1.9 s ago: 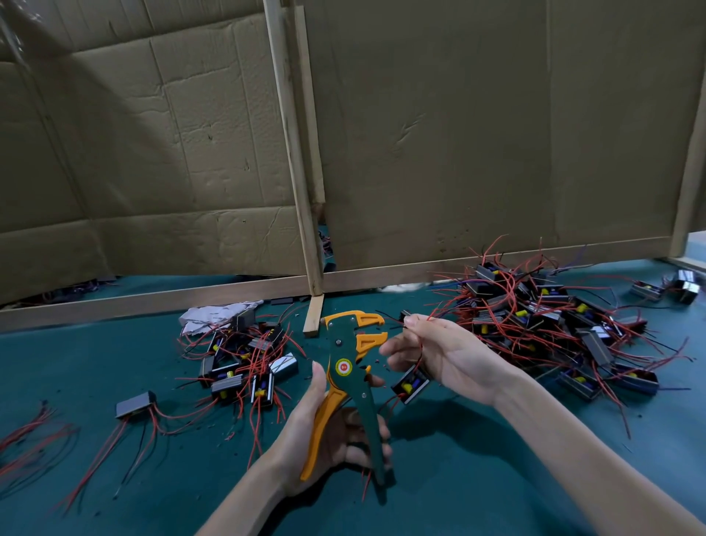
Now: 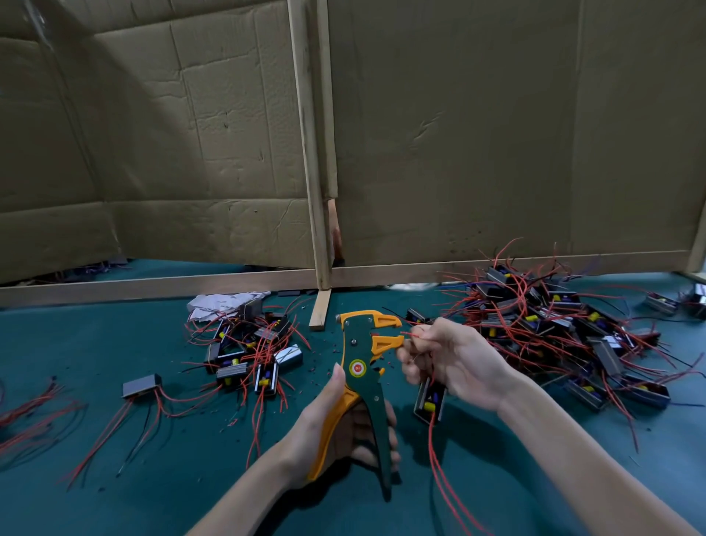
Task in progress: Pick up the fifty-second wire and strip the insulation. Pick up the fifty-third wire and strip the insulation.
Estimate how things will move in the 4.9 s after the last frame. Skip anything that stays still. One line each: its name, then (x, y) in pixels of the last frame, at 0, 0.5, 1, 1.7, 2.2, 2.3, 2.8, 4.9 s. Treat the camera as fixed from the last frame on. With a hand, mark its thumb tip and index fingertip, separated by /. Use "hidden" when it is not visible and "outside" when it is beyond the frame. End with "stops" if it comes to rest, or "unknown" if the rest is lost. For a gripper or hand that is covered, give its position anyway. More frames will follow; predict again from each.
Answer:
green and orange wire stripper: hidden (358, 372) (335, 363) (322, 358) (323, 357) (323, 358) (315, 356) (357, 376)
small black module with red wires: (430, 401) (427, 406) (440, 379) hidden hidden hidden hidden hidden
small black module with red wires: (288, 356) (288, 356) (288, 356) (288, 356) (293, 355) (301, 344) (398, 366) (426, 388)
right hand: (417, 338)/(437, 348) (411, 340)/(425, 344) (425, 322)/(437, 331) (367, 323)/(357, 320) (334, 347)/(320, 341) (331, 341)/(321, 338) (400, 353)/(394, 351) (414, 339)/(424, 349)

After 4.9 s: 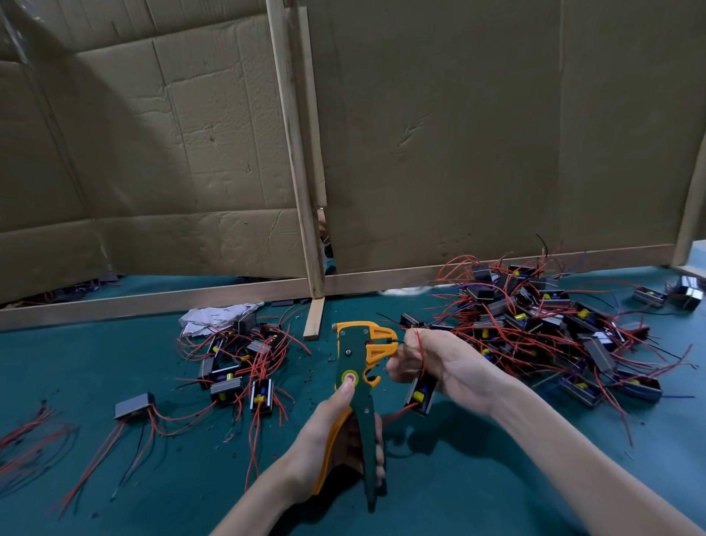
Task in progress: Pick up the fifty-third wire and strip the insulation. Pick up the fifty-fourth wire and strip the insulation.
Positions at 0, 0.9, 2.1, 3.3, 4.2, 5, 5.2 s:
green and orange wire stripper: (352, 385) (352, 384) (337, 373) (323, 370) (309, 368) (311, 368) (335, 375)
small black module with red wires: (420, 395) (419, 377) hidden (550, 265) stops
small black module with red wires: hidden hidden hidden (289, 307) (376, 368) (414, 376) (426, 378)
left hand: (351, 353)/(377, 377) (357, 391)/(391, 424) (342, 375)/(381, 407) (341, 373)/(371, 391) (326, 374)/(358, 385) (337, 370)/(362, 388) (348, 380)/(378, 401)
right hand: (407, 345)/(417, 355) (402, 326)/(419, 342) (501, 225)/(495, 235) (341, 296)/(328, 290) (378, 373)/(363, 350) (401, 345)/(392, 352) (401, 336)/(399, 355)

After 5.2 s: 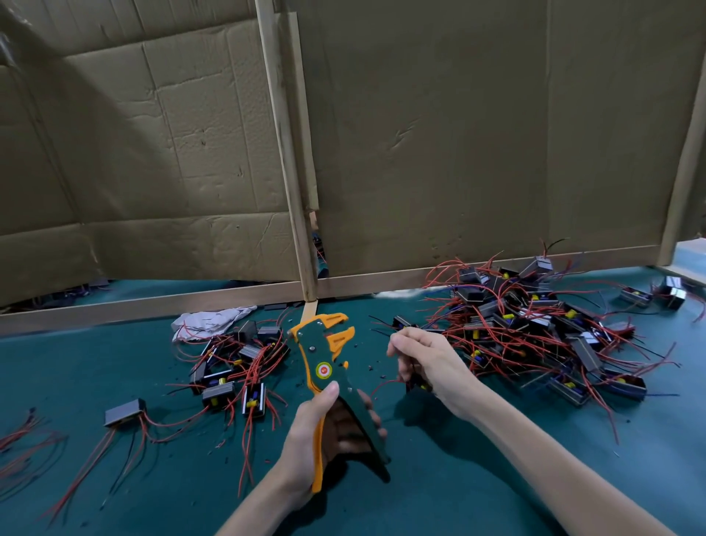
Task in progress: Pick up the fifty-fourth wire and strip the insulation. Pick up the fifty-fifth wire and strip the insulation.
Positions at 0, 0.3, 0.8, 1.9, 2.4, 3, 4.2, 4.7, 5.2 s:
green and orange wire stripper: (327, 378) (339, 383) (343, 387) (312, 374) (335, 382) (338, 388) (314, 372) (304, 371) (295, 371)
small black module with red wires: (417, 380) (408, 385) (407, 390) (416, 394) (408, 385) (404, 394) hidden hidden hidden
small black module with red wires: (254, 399) (254, 399) (254, 399) (254, 399) (254, 399) (254, 399) (254, 399) (265, 360) (278, 315)
left hand: (340, 383)/(370, 403) (352, 392)/(382, 415) (366, 403)/(385, 427) (331, 381)/(362, 399) (363, 403)/(382, 420) (367, 408)/(378, 435) (321, 371)/(362, 396) unknown
right hand: (393, 338)/(391, 357) (395, 333)/(408, 354) (391, 334)/(396, 354) (388, 347)/(393, 345) (394, 320)/(414, 337) (390, 328)/(400, 340) (438, 246)/(461, 208) unknown

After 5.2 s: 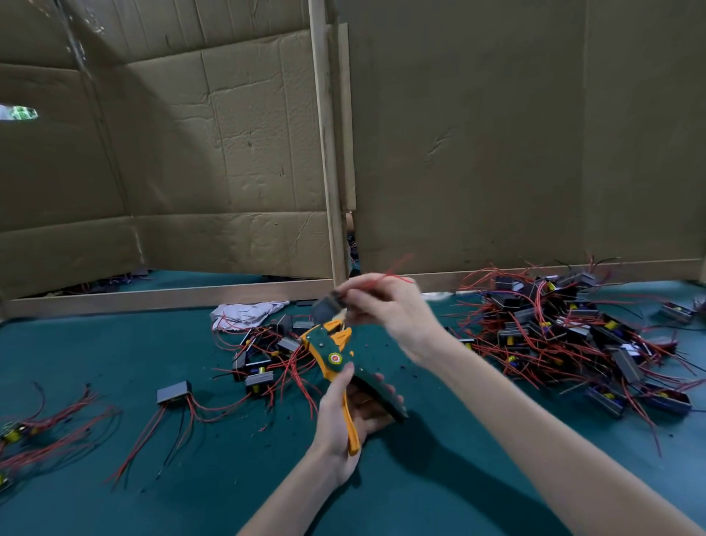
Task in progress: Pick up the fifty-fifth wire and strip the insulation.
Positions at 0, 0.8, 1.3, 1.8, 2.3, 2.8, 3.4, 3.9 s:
green and orange wire stripper: (336, 364) (324, 350) (341, 355) (367, 364) (382, 373) (398, 382) (394, 382) (401, 385)
small black module with red wires: (327, 308) (436, 391) (449, 392) (463, 393) (471, 398) (472, 396) (477, 385) (474, 387)
left hand: (356, 363)/(384, 382) (313, 349)/(358, 353) (340, 348)/(372, 369) (344, 345)/(401, 365) unknown
right hand: (345, 300)/(334, 299) (434, 398)/(443, 390) (427, 383)/(421, 386) (447, 361)/(454, 380) (454, 345)/(456, 366) (451, 344)/(470, 367) (461, 333)/(465, 355) (459, 333)/(460, 347)

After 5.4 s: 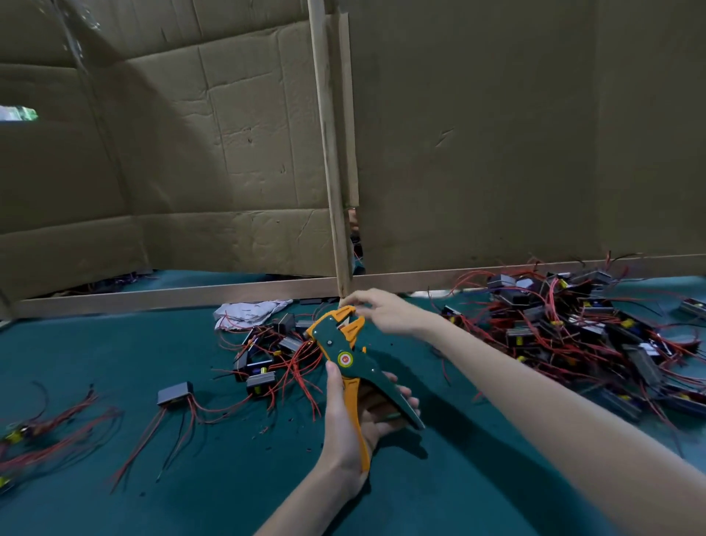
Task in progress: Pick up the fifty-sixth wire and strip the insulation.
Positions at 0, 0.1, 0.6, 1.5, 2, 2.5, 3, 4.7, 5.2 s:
green and orange wire stripper: (347, 365) (344, 365) (345, 366) (336, 365) (326, 364) (326, 365) (327, 365) (391, 386) (381, 378)
small black module with red wires: hidden hidden hidden hidden (421, 373) (445, 402) hidden (455, 391) (453, 388)
left hand: (337, 359)/(401, 384) (334, 360)/(394, 381) (340, 366)/(379, 374) (326, 365)/(370, 359) (320, 365)/(368, 370) (320, 364)/(371, 374) (321, 362)/(374, 376) (385, 353)/(418, 427) (370, 370)/(427, 421)
right hand: (359, 307)/(348, 310) (345, 321)/(334, 316) (335, 333)/(333, 337) (343, 338)/(343, 338) (434, 369)/(408, 363) (451, 377)/(420, 366) (429, 423)/(422, 417) (437, 339)/(450, 354) (442, 322)/(442, 353)

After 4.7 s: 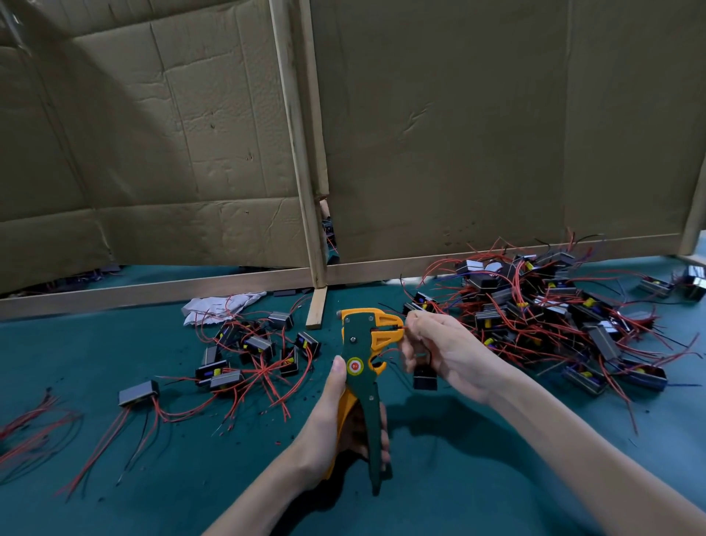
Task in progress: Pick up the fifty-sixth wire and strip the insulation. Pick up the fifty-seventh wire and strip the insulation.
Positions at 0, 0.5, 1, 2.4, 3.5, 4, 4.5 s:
green and orange wire stripper: (356, 374) (347, 367) (349, 369) (329, 361) (253, 354) (276, 355) (291, 361)
small black module with red wires: (425, 376) (421, 373) (425, 368) hidden (491, 313) stops
small black module with red wires: (308, 344) (308, 344) (308, 344) (308, 344) (298, 348) (380, 361) hidden
left hand: (349, 341)/(385, 413) (335, 359)/(395, 406) (337, 359)/(395, 411) (319, 357)/(380, 389) (242, 346)/(308, 365) (266, 353)/(324, 375) (285, 356)/(335, 381)
right hand: (405, 325)/(416, 339) (408, 307)/(408, 338) (403, 324)/(435, 329) (488, 186)/(503, 222) (330, 357)/(298, 336) (411, 355)/(377, 364) (365, 363)/(364, 365)

